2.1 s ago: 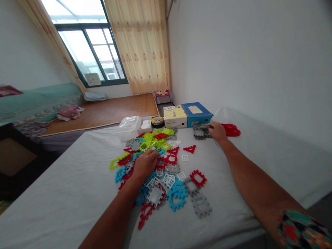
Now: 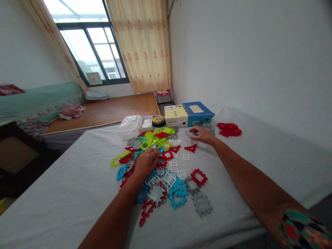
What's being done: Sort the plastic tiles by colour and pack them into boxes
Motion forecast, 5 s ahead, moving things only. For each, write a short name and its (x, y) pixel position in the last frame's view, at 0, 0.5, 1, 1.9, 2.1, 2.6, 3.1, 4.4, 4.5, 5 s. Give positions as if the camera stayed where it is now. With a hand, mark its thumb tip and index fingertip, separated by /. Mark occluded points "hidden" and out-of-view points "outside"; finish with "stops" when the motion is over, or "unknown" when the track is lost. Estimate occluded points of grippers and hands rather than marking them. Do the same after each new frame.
grey plastic tile: (191, 133) (197, 124) (198, 127) (198, 127) (198, 127) hidden hidden hidden hidden hidden
heap of mixed-colour plastic tiles: (157, 165) (157, 165) (157, 165) (153, 160) (153, 161) (148, 161) (147, 157) stops
blue plastic frame tile: hidden hidden hidden hidden hidden hidden (165, 150) (184, 144) (201, 139) (259, 141)
left hand: (157, 156)/(161, 155) (157, 156)/(161, 155) (153, 153)/(157, 151) (149, 150)/(154, 147) (154, 148)/(158, 145) (136, 214)/(135, 177) (158, 162)/(162, 151) (160, 160)/(162, 157) stops
right hand: (190, 138)/(188, 134) (196, 127)/(197, 121) (183, 144)/(180, 141) (208, 210)/(193, 171) (188, 192)/(180, 168) (179, 160)/(180, 142) (171, 150)/(167, 141) (186, 143)/(187, 143) (204, 139)/(205, 139) (255, 142)/(261, 140)

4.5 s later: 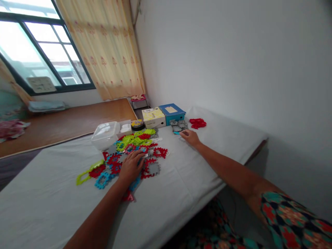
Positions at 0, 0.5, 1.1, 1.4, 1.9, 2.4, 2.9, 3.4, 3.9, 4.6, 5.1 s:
blue plastic frame tile: (177, 133) (217, 128) stops
blue plastic frame tile: hidden hidden hidden hidden hidden (142, 155) (146, 154) (154, 144) (216, 125) (217, 130) (217, 130)
left hand: (144, 159)/(146, 156) (143, 159)/(146, 155) (144, 159)/(146, 156) (141, 152)/(145, 148) (120, 162)/(128, 156) (123, 163)/(131, 157) (129, 164)/(136, 161) (137, 164)/(141, 158) (136, 161)/(139, 159) (103, 156)/(106, 153) (108, 181)/(112, 173)
right hand: (180, 133)/(181, 134) (215, 130)/(218, 128) (226, 132)/(231, 130) (187, 135)/(184, 130) (136, 184)/(127, 174) (148, 154)/(145, 153) (152, 157)/(148, 149) (153, 149)/(153, 140) (214, 127)/(219, 123) (158, 145)/(155, 139) (155, 151)/(150, 150)

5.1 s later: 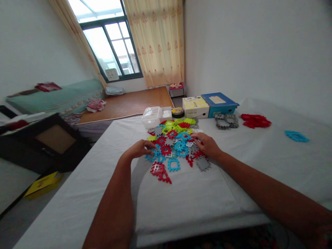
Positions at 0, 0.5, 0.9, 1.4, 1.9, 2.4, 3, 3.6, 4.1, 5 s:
blue square plastic tile: hidden (186, 144) (212, 127) (296, 131) (296, 132) (295, 132) (295, 132) (295, 132) (295, 132) hidden
blue plastic tile: hidden hidden hidden hidden hidden hidden hidden (182, 148) (184, 142) (293, 130)
left hand: (153, 154)/(155, 149) (181, 146)/(179, 145) (152, 134)/(152, 133) (139, 137)/(139, 136) (147, 138)/(147, 137) (153, 140)/(154, 139) (153, 139)/(154, 138) (179, 151)/(181, 144) (178, 142)/(177, 139) (169, 139)/(172, 136)
right hand: (196, 141)/(190, 138) (185, 157)/(179, 143) (206, 133)/(207, 123) (287, 134)/(305, 133) (292, 132)/(302, 128) (203, 139)/(199, 132) (181, 143)/(177, 141) (191, 143)/(187, 139) (182, 150)/(179, 135) (289, 131)/(298, 130)

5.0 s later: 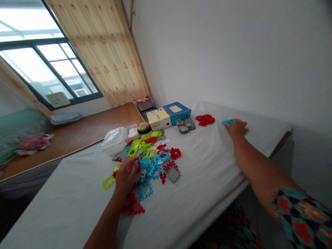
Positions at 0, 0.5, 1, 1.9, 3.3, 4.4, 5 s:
blue plastic tile: (163, 157) (163, 157) (167, 159) (180, 139) (228, 124) stops
blue plastic tile: hidden hidden hidden (155, 164) (154, 163) (219, 128) (221, 129)
left hand: (136, 163)/(139, 158) (146, 171)/(147, 163) (148, 172)/(148, 163) (147, 170)/(149, 165) (149, 167)/(150, 164) (145, 168)/(149, 165) (152, 178)/(153, 166)
right hand: (227, 123)/(231, 121) (173, 149)/(171, 144) (165, 166)/(160, 155) (178, 142)/(177, 137) (154, 171)/(151, 160) (221, 131)/(220, 129) (194, 133)/(190, 130)

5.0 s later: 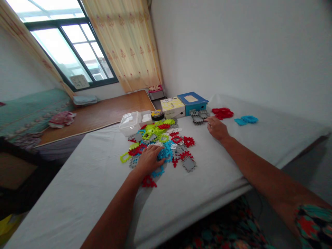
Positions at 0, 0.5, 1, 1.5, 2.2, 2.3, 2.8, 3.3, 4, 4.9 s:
blue plastic tile: (167, 153) (169, 152) (225, 115) (240, 120) (242, 121) (242, 121) (242, 121) (242, 121) (242, 121) hidden
blue plastic tile: hidden hidden hidden hidden hidden hidden (168, 141) (170, 141) (188, 125) (240, 117)
left hand: (163, 160)/(165, 149) (167, 158)/(167, 142) (167, 155)/(169, 147) (166, 155)/(169, 150) (163, 155)/(165, 151) (161, 154)/(162, 149) (168, 161)/(168, 153) (170, 161)/(170, 158) (169, 161)/(170, 156) (168, 159)/(168, 155)
right hand: (209, 124)/(204, 121) (172, 159)/(167, 151) (221, 117)/(226, 116) (235, 122)/(235, 120) (178, 147)/(174, 146) (173, 150)/(169, 146) (169, 141)/(166, 140) (172, 143)/(169, 137) (189, 128)/(184, 125) (236, 119)/(240, 116)

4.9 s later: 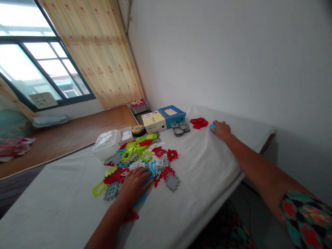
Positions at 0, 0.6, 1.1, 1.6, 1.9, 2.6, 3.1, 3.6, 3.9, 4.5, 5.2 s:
blue plastic tile: (151, 173) (151, 173) (158, 173) (215, 126) (214, 130) stops
left hand: (151, 181)/(152, 175) (153, 180)/(153, 173) (157, 182)/(157, 173) (151, 176)/(154, 173) (140, 171)/(143, 168) (137, 177)/(140, 169) (138, 176)/(136, 168) (123, 166)/(127, 162) (123, 168)/(126, 162) (127, 172)/(132, 166) (135, 175)/(134, 170)
right hand: (211, 128)/(214, 125) (162, 172)/(156, 162) (163, 181)/(156, 169) (212, 128)/(216, 125) (208, 130)/(209, 128) (147, 173)/(143, 162) (150, 166)/(145, 165) (149, 164)/(145, 162) (148, 175)/(143, 167) (151, 158)/(145, 155) (151, 166)/(150, 157)

